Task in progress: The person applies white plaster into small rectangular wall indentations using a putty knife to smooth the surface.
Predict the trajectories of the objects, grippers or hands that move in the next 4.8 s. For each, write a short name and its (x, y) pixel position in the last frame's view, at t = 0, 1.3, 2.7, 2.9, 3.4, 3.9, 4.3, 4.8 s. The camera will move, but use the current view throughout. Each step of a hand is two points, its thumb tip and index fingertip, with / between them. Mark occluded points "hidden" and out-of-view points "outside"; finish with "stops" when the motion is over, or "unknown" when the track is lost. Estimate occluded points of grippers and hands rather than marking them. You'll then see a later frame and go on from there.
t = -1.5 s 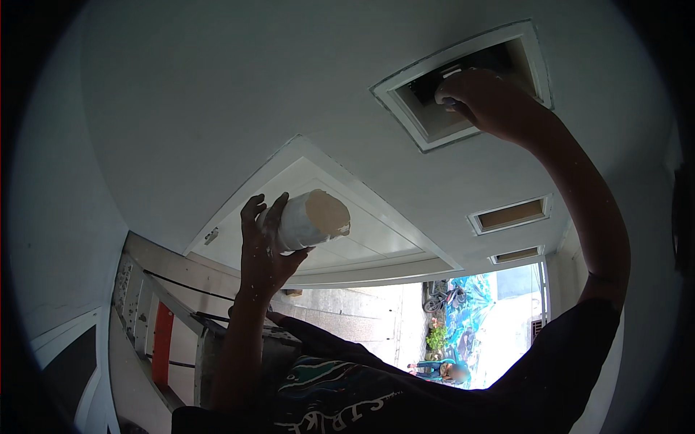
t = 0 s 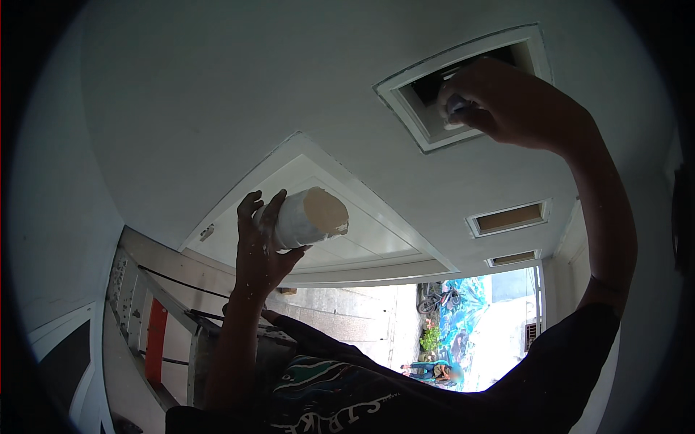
paintbrush with blue-tipped handle: (452, 109) (461, 100) (461, 80) (462, 96) (466, 104) (466, 98) (454, 102) (473, 99)
right hand: (458, 116)/(457, 105) (463, 92)/(465, 97) (464, 79)/(467, 76) (469, 107)/(467, 99) (475, 109)/(474, 104) (469, 103)/(468, 97) (456, 107)/(455, 104) (478, 105)/(476, 99)

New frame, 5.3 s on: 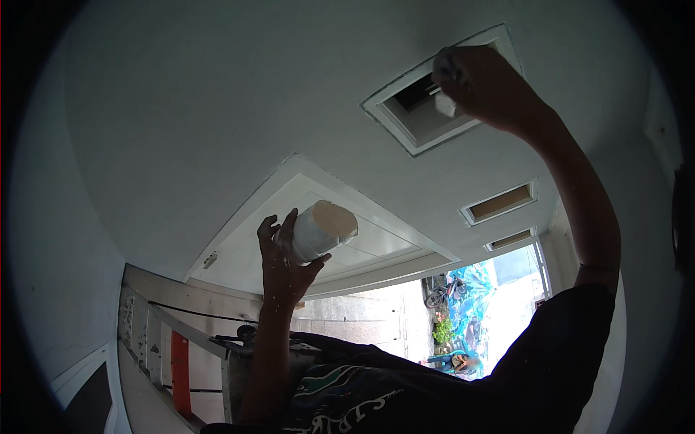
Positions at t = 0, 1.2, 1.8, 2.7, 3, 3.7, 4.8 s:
paintbrush with blue-tipped handle: (445, 84) (445, 98) (441, 93) (440, 109) (432, 103) (464, 68) (469, 98)
right hand: (439, 83)/(442, 79) (442, 81)/(449, 82) (434, 95)/(439, 91) (445, 114)/(440, 108) (437, 113)/(432, 106) (470, 76)/(467, 72) (471, 102)/(466, 97)

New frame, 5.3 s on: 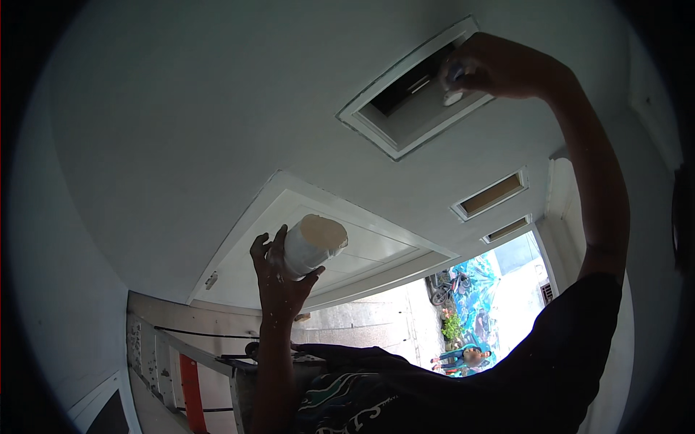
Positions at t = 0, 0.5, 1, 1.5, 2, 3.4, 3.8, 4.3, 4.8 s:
white plastic cup: (313, 244) (317, 245) (319, 245) (319, 245) (317, 244) (300, 264) (317, 281) (335, 289) (333, 282)
paintbrush with blue-tipped handle: (453, 84) (472, 69) (445, 75) (445, 77) (425, 110) (383, 243) (410, 275) (386, 300) (390, 290)
left hand: (319, 272)/(284, 227) (324, 274)/(288, 227) (325, 274)/(290, 227) (324, 274)/(289, 228) (325, 274)/(288, 226) (311, 289)/(279, 248) (310, 289)/(308, 255) (324, 295)/(336, 268) (323, 294)/(331, 260)
right hand: (454, 81)/(453, 75) (475, 75)/(471, 68) (448, 82)/(441, 75) (449, 81)/(447, 74) (432, 113)/(431, 105) (404, 234)/(394, 234) (428, 284)/(430, 267) (388, 305)/(393, 294) (400, 287)/(398, 281)

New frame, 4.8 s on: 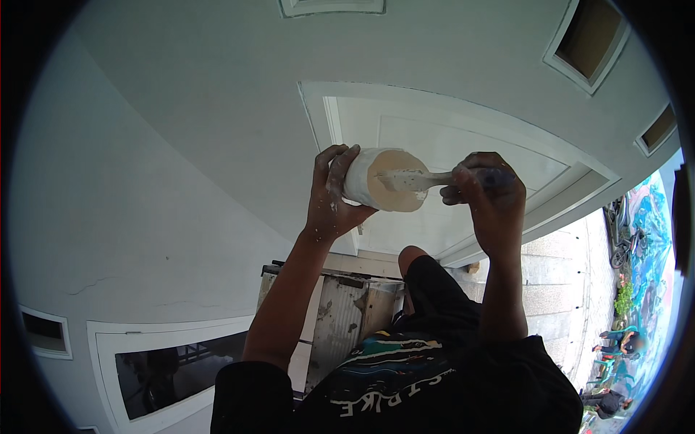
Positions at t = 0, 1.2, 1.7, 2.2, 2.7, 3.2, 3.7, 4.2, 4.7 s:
white plastic cup: (386, 180) (392, 173) (391, 171) (378, 162) (355, 168) (378, 175) (385, 168) (381, 159) (382, 159)
paintbrush with blue-tipped handle: (440, 179) (446, 171) (453, 165) (450, 147) (409, 89) outside outside outside outside
left hand: (387, 201)/(360, 148) (379, 201)/(367, 145) (381, 199)/(361, 144) (389, 195)/(347, 142) (370, 192)/(321, 152) (385, 206)/(345, 160) (395, 198)/(354, 157) (395, 190)/(351, 150) (396, 192)/(350, 151)
right hand: (454, 173)/(456, 166) (478, 157)/(468, 159) (490, 156)/(479, 156) (492, 143)/(481, 136) (442, 91)/(433, 65) unknown

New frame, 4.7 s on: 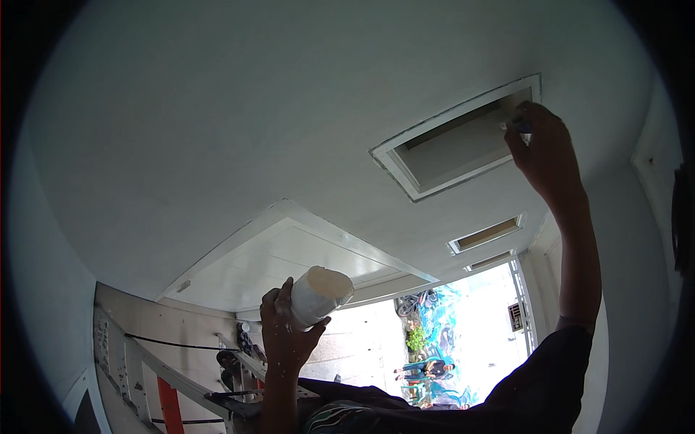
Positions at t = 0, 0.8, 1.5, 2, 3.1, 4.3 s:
paintbrush with blue-tipped handle: (517, 124) (538, 141) (545, 151) (539, 166) (508, 142) (500, 134)
right hand: (512, 124)/(517, 120) (539, 140)/(543, 138) (549, 158)/(552, 154) (540, 171)/(545, 165) (506, 138)/(510, 138) (497, 131)/(504, 128)

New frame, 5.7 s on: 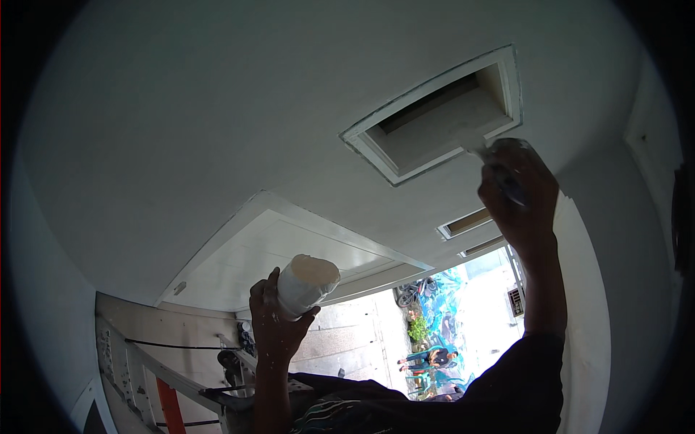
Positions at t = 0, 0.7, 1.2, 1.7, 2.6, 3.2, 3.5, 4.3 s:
white plastic cup: (306, 284) (292, 292) (261, 290) (255, 285) (314, 311) (320, 314) (320, 313) (299, 288)
paintbrush with blue-tipped handle: (490, 163) (445, 259) (384, 246) (355, 264) (393, 326) (381, 320) (382, 310) (355, 290)
left hand: (316, 312)/(276, 269) (299, 318)/(269, 279) (280, 316)/(239, 280) (272, 307)/(233, 281) (303, 313)/(316, 295) (304, 314)/(324, 296) (305, 314)/(323, 293) (290, 302)/(290, 279)
right hand: (486, 169)/(489, 157) (444, 277)/(459, 260) (422, 250)/(390, 239) (372, 273)/(358, 258) (395, 332)/(408, 326) (381, 325)/(388, 317) (383, 315)/(390, 307) (375, 294)/(374, 286)

